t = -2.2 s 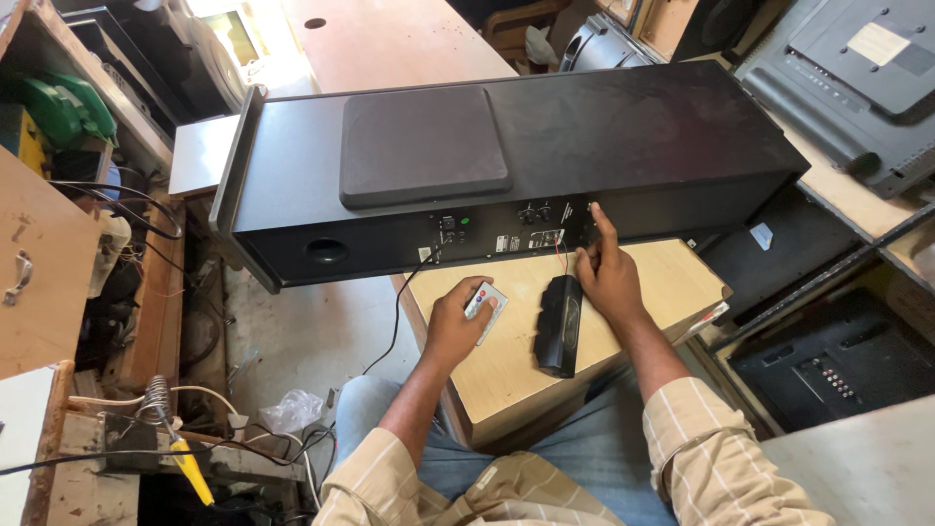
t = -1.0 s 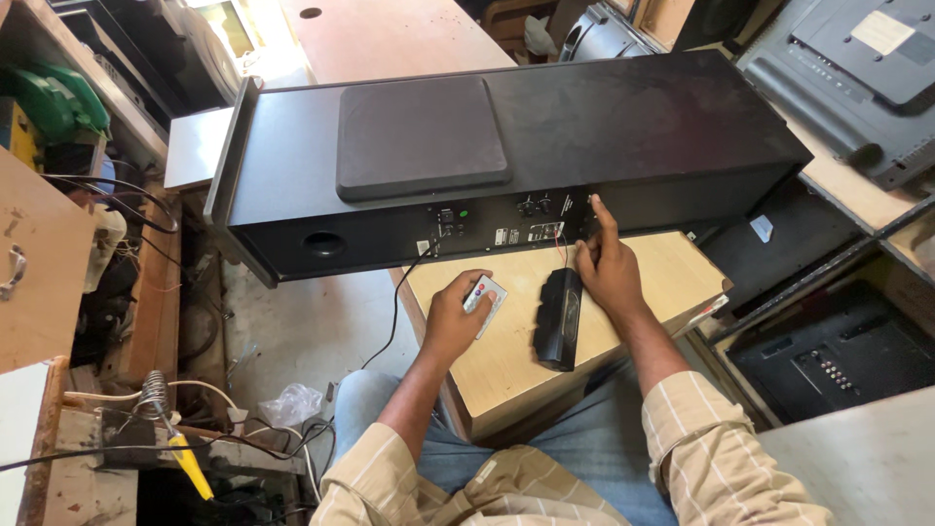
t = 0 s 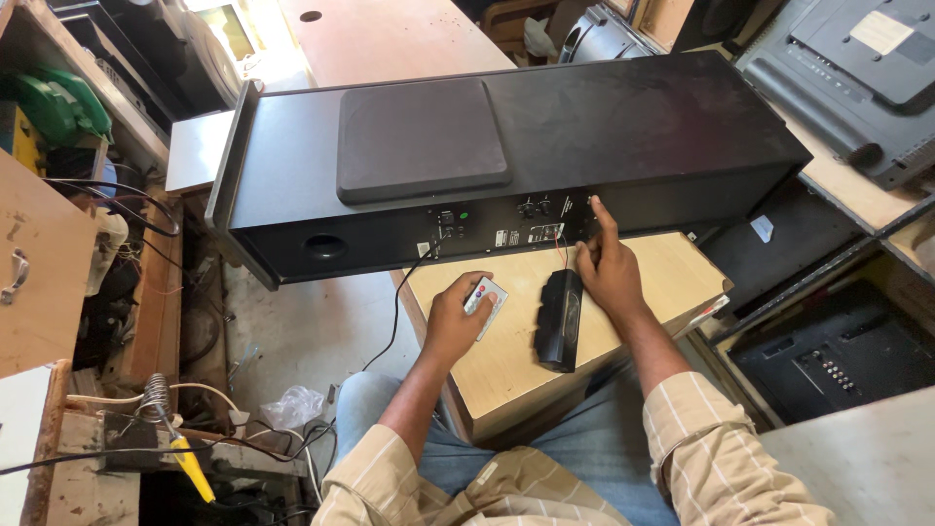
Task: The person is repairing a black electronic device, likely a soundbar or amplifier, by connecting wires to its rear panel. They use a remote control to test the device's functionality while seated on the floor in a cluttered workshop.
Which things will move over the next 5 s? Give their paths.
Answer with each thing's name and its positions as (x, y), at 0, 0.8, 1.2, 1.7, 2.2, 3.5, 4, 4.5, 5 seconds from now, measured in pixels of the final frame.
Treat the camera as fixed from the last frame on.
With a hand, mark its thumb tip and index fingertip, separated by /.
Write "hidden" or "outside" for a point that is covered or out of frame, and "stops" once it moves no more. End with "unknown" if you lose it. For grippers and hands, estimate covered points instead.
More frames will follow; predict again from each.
left hand: (492, 296)/(488, 276) (492, 296)/(488, 276) (493, 296)/(488, 276) (493, 296)/(489, 276) (493, 296)/(489, 276) (493, 293)/(487, 273) (449, 217)/(425, 165) stops
right hand: (580, 248)/(600, 198) (580, 248)/(600, 197) (579, 249)/(600, 196) (580, 250)/(602, 196) (582, 249)/(603, 195) (590, 238)/(614, 203) stops

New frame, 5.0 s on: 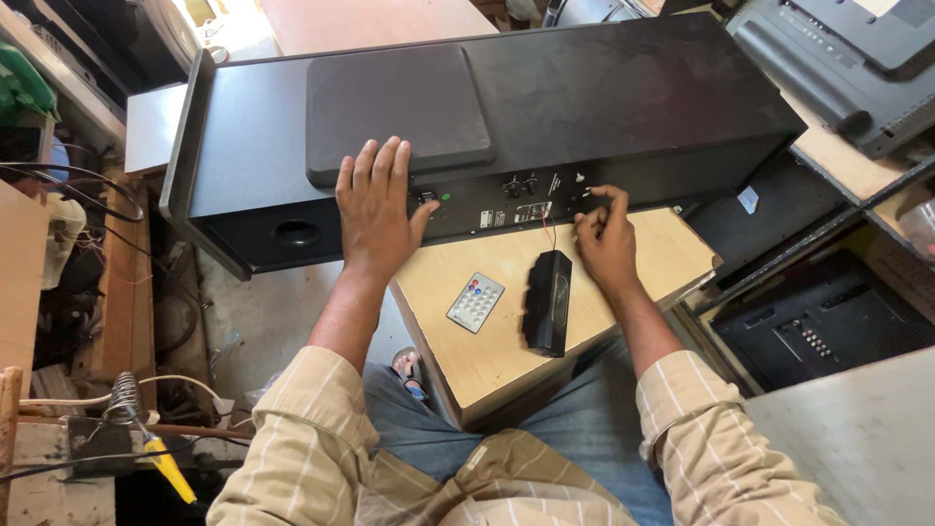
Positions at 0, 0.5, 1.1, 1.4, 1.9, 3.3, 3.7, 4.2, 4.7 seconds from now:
left hand: (435, 205)/(403, 144) (428, 203)/(404, 146) (429, 203)/(405, 148) (428, 205)/(405, 148) (428, 206)/(405, 148) (427, 206)/(404, 148) (427, 206)/(401, 148) (434, 238)/(397, 176) (487, 284)/(479, 260)
right hand: (582, 214)/(597, 192) (580, 215)/(596, 194) (580, 216)/(596, 194) (581, 216)/(597, 194) (582, 215)/(595, 197) (583, 213)/(593, 199) (582, 214)/(591, 202) (582, 212)/(587, 204) (580, 209)/(587, 215)

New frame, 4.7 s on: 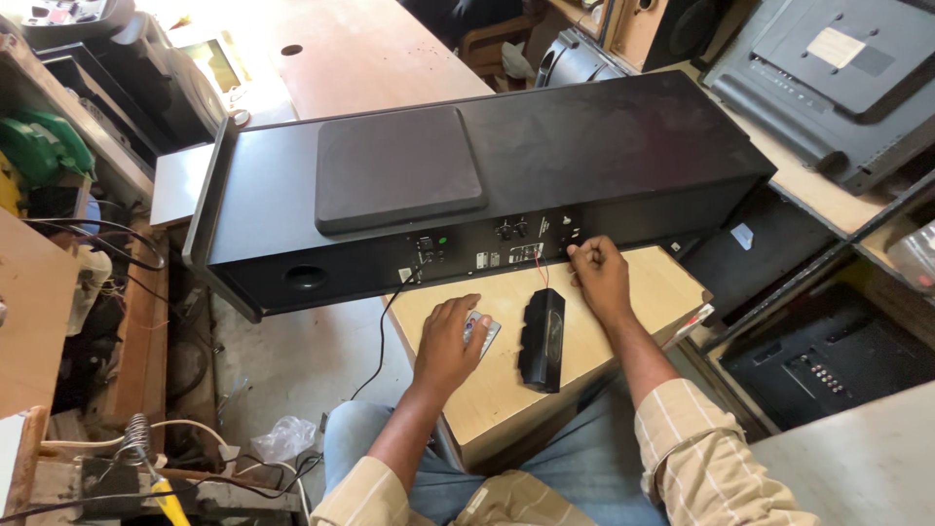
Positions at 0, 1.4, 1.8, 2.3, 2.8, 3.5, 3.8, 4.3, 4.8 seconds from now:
left hand: (485, 319)/(477, 297) (478, 329)/(480, 320) stops

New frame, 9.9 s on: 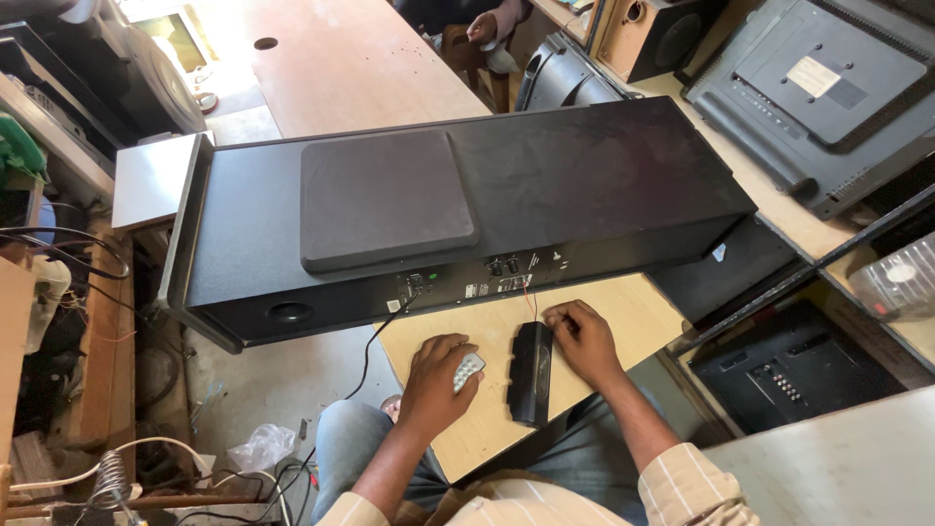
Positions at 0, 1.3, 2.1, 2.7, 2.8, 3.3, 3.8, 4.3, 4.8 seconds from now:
right hand: (554, 319)/(549, 316) (566, 319)/(550, 314) (602, 302)/(587, 305) (574, 312)/(581, 277) (572, 313)/(579, 276) (568, 318)/(565, 276) stops

